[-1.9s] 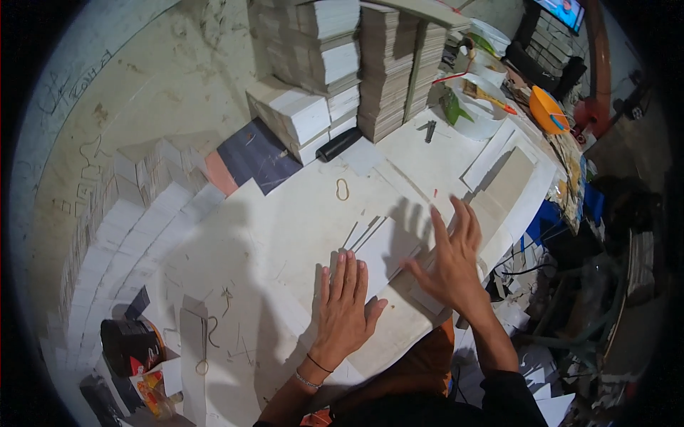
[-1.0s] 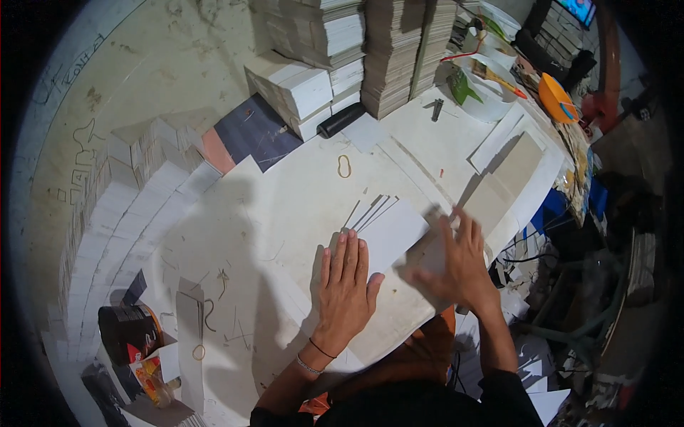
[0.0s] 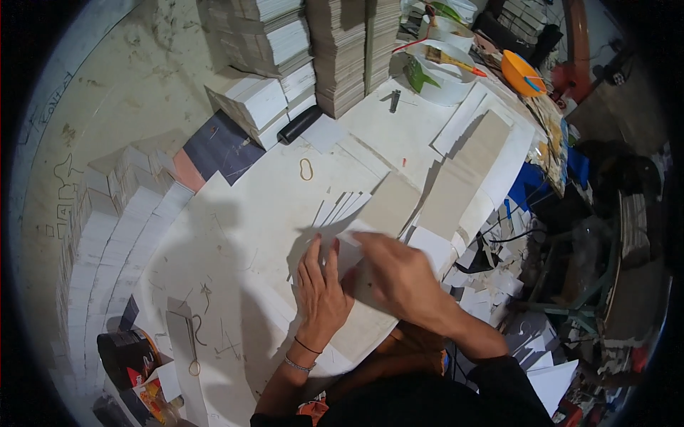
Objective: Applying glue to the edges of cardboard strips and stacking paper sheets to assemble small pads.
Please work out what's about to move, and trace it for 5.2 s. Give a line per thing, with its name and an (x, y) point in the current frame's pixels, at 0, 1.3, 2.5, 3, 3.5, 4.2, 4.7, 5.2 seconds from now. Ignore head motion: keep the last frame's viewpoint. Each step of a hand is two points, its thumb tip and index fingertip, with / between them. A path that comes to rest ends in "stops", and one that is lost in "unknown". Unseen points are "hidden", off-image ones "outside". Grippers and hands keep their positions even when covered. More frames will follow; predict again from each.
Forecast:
white and grey folded card: (444, 216) (362, 221) (357, 224) (357, 224) hidden hidden hidden hidden
white and grey folded card: hidden (448, 201) (438, 218) (447, 188) (365, 223) hidden hidden hidden
white and grey folded card: hidden hidden hidden (426, 224) (426, 224) (354, 228) (362, 224) (362, 224)
white and grey folded card: hidden hidden hidden hidden hidden (447, 202) (436, 217) (454, 179)
left hand: (351, 273)/(334, 242) (355, 272)/(336, 237) (357, 265)/(340, 243) (359, 263)/(343, 242) (366, 267)/(340, 233) (361, 263)/(332, 231) stops
right hand: (376, 257)/(371, 230) (390, 202)/(382, 196) (430, 290)/(425, 239) (445, 219)/(440, 192) (407, 249)/(422, 202) (374, 207)/(368, 201) (423, 258)/(438, 208) (444, 211)/(442, 183)

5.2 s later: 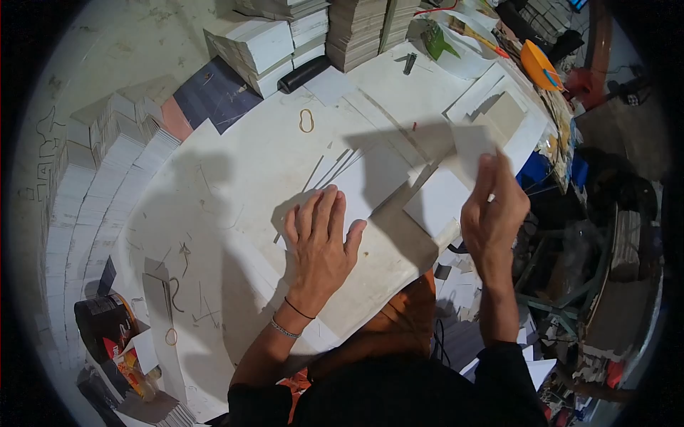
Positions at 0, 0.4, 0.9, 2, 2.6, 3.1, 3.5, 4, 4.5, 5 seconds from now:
white and grey folded card: (474, 152) (370, 185) (370, 183) hidden hidden hidden hidden hidden hidden hidden
white and grey folded card: (447, 192) (447, 192) (455, 173) (385, 166) (375, 180) hidden hidden hidden hidden hidden
white and grey folded card: hidden hidden hidden (462, 161) (456, 169) (375, 173) (375, 178) hidden hidden hidden
white and grey folded card: hidden hidden hidden hidden hidden (477, 152) (463, 158) (379, 182) (368, 178) hidden
white and grey folded card: hidden hidden hidden hidden hidden hidden hidden (481, 150) (469, 141) (372, 184)
left hand: (355, 227)/(338, 195) (365, 236)/(344, 194) (362, 229)/(346, 194) (362, 227)/(343, 193) (366, 230)/(354, 200) (365, 230)/(345, 190) (366, 226)/(352, 195) (367, 229)/(349, 193) (368, 226)/(351, 191) (369, 230)/(355, 192)
right hand: (458, 184)/(460, 154) (390, 157)/(394, 148) (431, 226)/(439, 181) (414, 180)/(410, 157) (430, 214)/(444, 171) (406, 153)/(400, 147) (435, 201)/(443, 163) (402, 150)/(402, 138) (460, 176)/(464, 146) (427, 172)/(446, 141)

